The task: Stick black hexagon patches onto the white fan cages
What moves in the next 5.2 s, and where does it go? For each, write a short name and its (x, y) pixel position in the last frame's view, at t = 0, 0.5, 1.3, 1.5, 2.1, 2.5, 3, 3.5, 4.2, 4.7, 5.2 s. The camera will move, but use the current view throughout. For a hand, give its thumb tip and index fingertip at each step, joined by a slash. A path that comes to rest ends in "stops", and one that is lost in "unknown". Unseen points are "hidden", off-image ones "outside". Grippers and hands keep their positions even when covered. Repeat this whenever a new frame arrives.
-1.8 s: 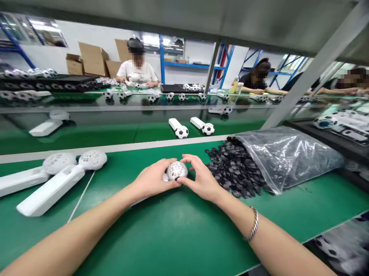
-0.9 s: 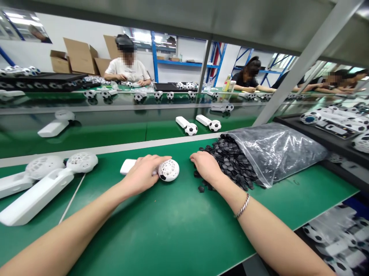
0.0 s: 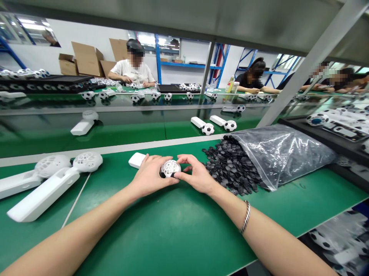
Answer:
white handheld fan: (159, 166) (157, 168) (158, 168) (159, 167) (169, 164) (171, 165) (170, 165) (169, 164) (170, 164) (169, 166) (172, 165)
black hexagon patch: (174, 175) (171, 176) (172, 176) (172, 174) (168, 177) (162, 178) (163, 178) (163, 177) (163, 177) hidden hidden
black hexagon patch: hidden hidden hidden hidden hidden hidden (177, 177) (174, 177) (173, 178) (162, 175) (162, 176)
black hexagon patch: hidden hidden hidden hidden hidden hidden hidden hidden hidden (189, 159) (176, 173)
left hand: (177, 180)/(173, 160) (176, 182)/(175, 163) (176, 180)/(175, 162) (176, 179)/(175, 162) (177, 182)/(176, 161) (170, 185)/(178, 162) (174, 185)/(178, 164) (176, 181)/(180, 164) (177, 183)/(177, 165) (169, 181)/(175, 163) (169, 180)/(176, 164)
right hand: (176, 175)/(177, 165) (175, 177)/(173, 164) (175, 175)/(173, 163) (174, 176)/(172, 163) (199, 167)/(198, 166) (200, 167)/(198, 170) (180, 176)/(176, 177) (177, 176)/(174, 178) (202, 159)/(198, 161) (193, 160)/(190, 159) (179, 172)/(178, 174)

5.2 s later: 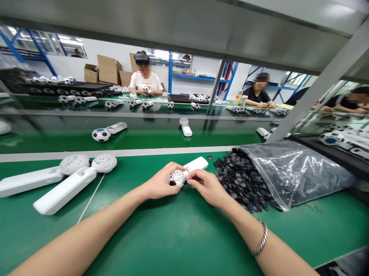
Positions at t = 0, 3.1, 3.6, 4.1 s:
white handheld fan: (186, 173) (211, 126) stops
right hand: (189, 181)/(188, 182) (199, 169)/(197, 159) (215, 175)/(210, 168) (207, 174)/(204, 171)

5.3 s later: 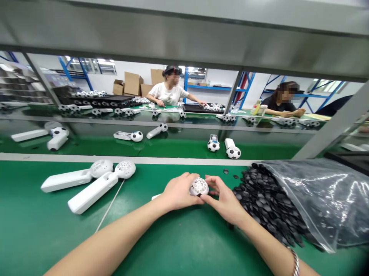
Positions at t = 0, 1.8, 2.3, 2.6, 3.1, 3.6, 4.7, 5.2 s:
white handheld fan: (191, 189) hidden (202, 185) (202, 185) (198, 188) (193, 186) (201, 183) (200, 185)
black hexagon patch: hidden hidden hidden hidden (230, 180) (224, 189) (214, 197) (213, 198)
right hand: (204, 196)/(205, 185) (236, 185)/(230, 179) (240, 185)/(236, 179) (236, 184)/(235, 180) (235, 179)/(229, 176) (226, 188)/(225, 188) (216, 196)/(213, 185) (219, 193)/(216, 184)

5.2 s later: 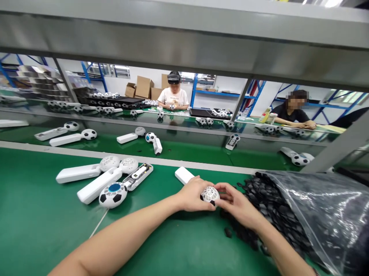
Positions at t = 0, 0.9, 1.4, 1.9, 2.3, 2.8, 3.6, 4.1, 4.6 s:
white handheld fan: (201, 189) (207, 189) (207, 184) (208, 183) (208, 185) (207, 181) (209, 182) (202, 175) (203, 178)
black hexagon patch: (213, 202) (207, 200) (198, 191) (199, 191) (199, 192) hidden hidden hidden hidden
black hexagon patch: hidden (230, 190) (219, 194) (209, 195) (209, 197) (200, 190) (201, 190) (192, 180) (190, 182)
black hexagon patch: hidden hidden hidden hidden hidden hidden hidden (203, 196) (202, 186)
left hand: (217, 211)/(218, 189) (219, 213)/(218, 187) (204, 202)/(214, 184) (212, 202)/(216, 185) (212, 201)/(214, 184) (203, 198)/(210, 181) (203, 198)/(209, 180) (198, 186)/(201, 173) (194, 188)/(202, 176)
right hand: (219, 198)/(217, 189) (232, 191)/(230, 190) (221, 197)/(219, 192) (213, 197)/(211, 197) (213, 195)/(216, 192) (223, 201)/(221, 205) (216, 200)/(211, 201) (206, 198)/(204, 196) (207, 187)/(204, 186)

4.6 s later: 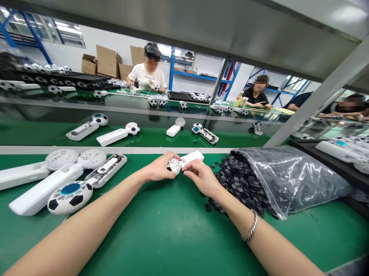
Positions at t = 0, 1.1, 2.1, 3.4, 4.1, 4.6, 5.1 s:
white handheld fan: (182, 163) (185, 161) (212, 136) stops
white handheld fan: (175, 127) (175, 127) (215, 125) (176, 195) (174, 190) (177, 191) (180, 190)
black hexagon patch: hidden hidden hidden (200, 172) (188, 189) stops
left hand: (174, 174)/(181, 161) (178, 169)/(181, 162) (209, 132)/(200, 125) (190, 189)/(185, 162) (187, 195)/(185, 164) (190, 192)/(187, 169) (189, 192)/(188, 169)
right hand: (187, 171)/(184, 170) (177, 168)/(181, 168) (209, 186)/(209, 178) (203, 170)/(202, 169) (191, 189)/(191, 189) (190, 190)/(194, 182) (189, 189)/(191, 175)

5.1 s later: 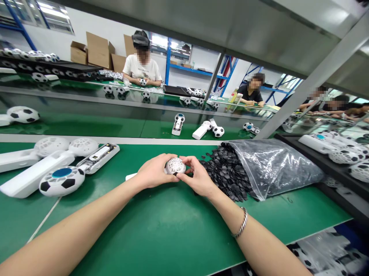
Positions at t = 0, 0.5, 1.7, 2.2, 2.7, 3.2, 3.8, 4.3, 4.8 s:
white handheld fan: (165, 169) (167, 169) (154, 142) (143, 131) (161, 156) (164, 158) stops
black hexagon patch: (175, 174) (176, 174) (160, 148) (156, 141) (164, 163) (166, 165) stops
black hexagon patch: hidden hidden (166, 155) (176, 156) (188, 156) (186, 164) (175, 167) stops
left hand: (179, 178)/(178, 158) (177, 178)/(178, 159) (154, 146)/(157, 131) (144, 139)/(149, 121) (157, 164)/(173, 152) (171, 175)/(176, 152) (176, 171)/(176, 153) stops
right hand: (179, 176)/(182, 163) (182, 168)/(182, 157) (175, 180)/(169, 168) (167, 161)/(163, 158) (194, 156)/(189, 156) (187, 165)/(186, 165) (179, 167)/(180, 166) (179, 168)/(177, 156) (178, 169)/(178, 157)

